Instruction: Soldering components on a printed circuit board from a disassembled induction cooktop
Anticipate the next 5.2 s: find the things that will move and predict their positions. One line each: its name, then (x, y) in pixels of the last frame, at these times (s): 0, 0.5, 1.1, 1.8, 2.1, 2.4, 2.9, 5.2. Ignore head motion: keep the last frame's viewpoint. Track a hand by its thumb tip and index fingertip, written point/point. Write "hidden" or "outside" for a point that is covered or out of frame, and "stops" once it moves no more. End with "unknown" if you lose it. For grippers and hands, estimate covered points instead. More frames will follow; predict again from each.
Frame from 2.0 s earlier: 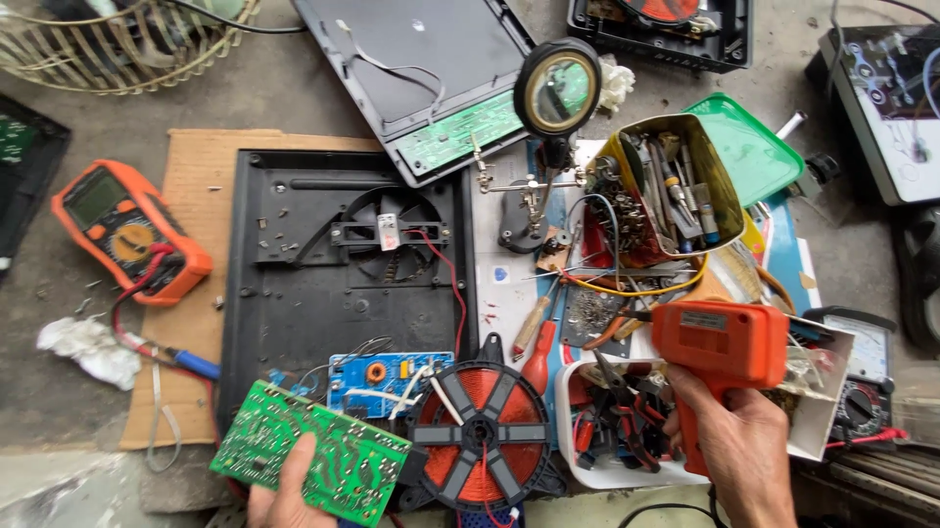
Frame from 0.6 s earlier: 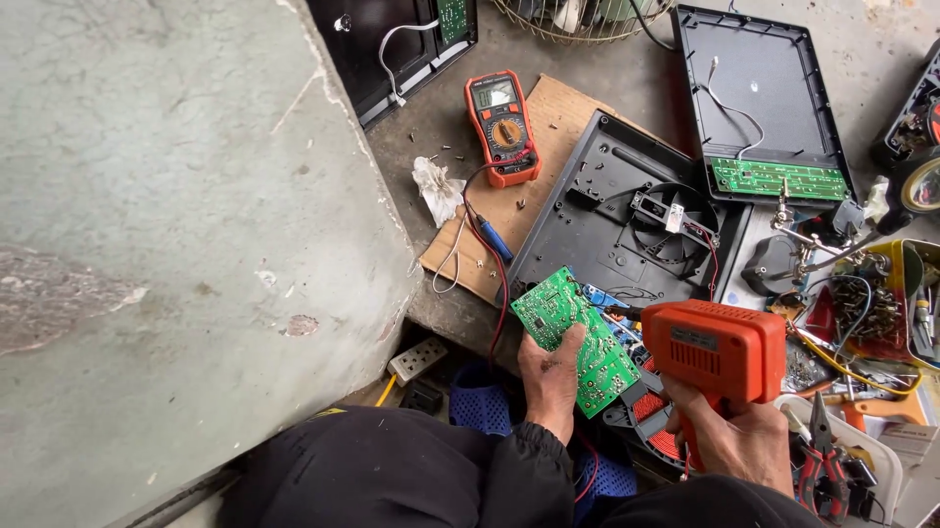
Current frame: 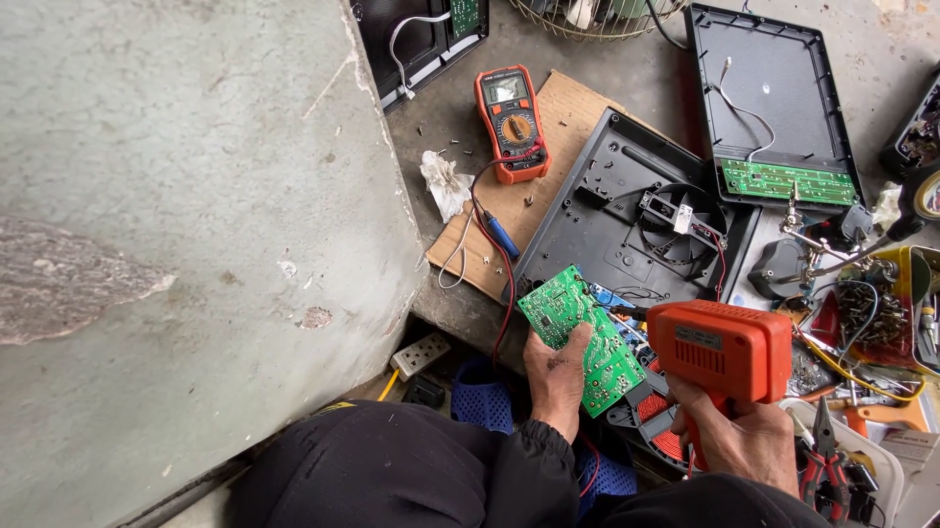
orange soldering gun: (717, 356) (714, 354) (715, 354) (717, 353) (718, 353) (718, 354) (761, 377) outside
right hand: (679, 383)/(685, 370) (676, 381)/(684, 374) (679, 380)/(684, 383) (678, 381)/(683, 383) (681, 383)/(684, 373) (679, 380)/(686, 379) (707, 392)/(707, 391) (920, 444)/(915, 449)

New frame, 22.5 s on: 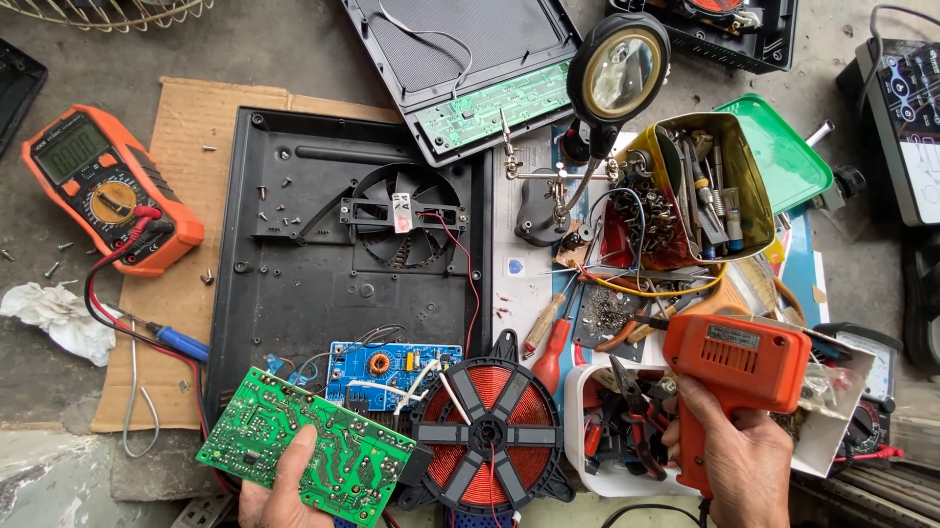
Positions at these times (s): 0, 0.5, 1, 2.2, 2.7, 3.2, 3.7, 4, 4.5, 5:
orange soldering gun: (731, 368) (731, 362) (742, 361) (743, 365) (745, 374) (748, 376) (757, 380) (761, 381) (764, 386) (737, 396)
right hand: (686, 377)/(687, 379) (686, 371)/(685, 375) (695, 370)/(690, 373) (701, 370)/(692, 376) (703, 377)/(692, 386) (701, 380)/(688, 384) (715, 384)/(697, 386) (720, 386)/(699, 387) (732, 394)/(704, 381) (692, 398)/(670, 411)

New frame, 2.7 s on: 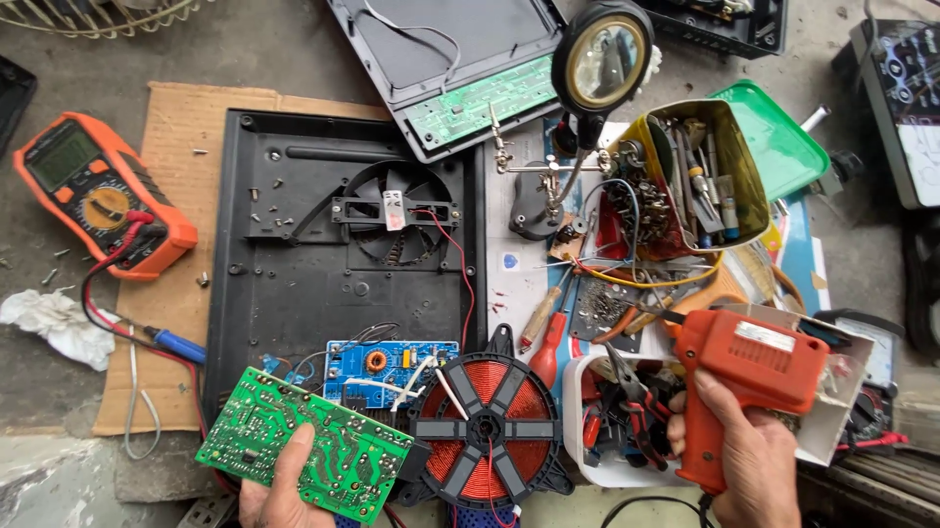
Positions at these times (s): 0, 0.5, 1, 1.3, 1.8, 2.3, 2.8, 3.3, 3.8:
orange soldering gun: (746, 368) (749, 370) (759, 374) (763, 375) (766, 380) (739, 390) (742, 385) (753, 379) (765, 382)
right hand: (704, 372)/(693, 381) (702, 374)/(689, 378) (716, 378)/(698, 381) (722, 381)/(700, 381) (733, 389)/(706, 376) (693, 393)/(672, 406) (694, 390)/(682, 387) (711, 385)/(687, 388) (737, 392)/(705, 382)

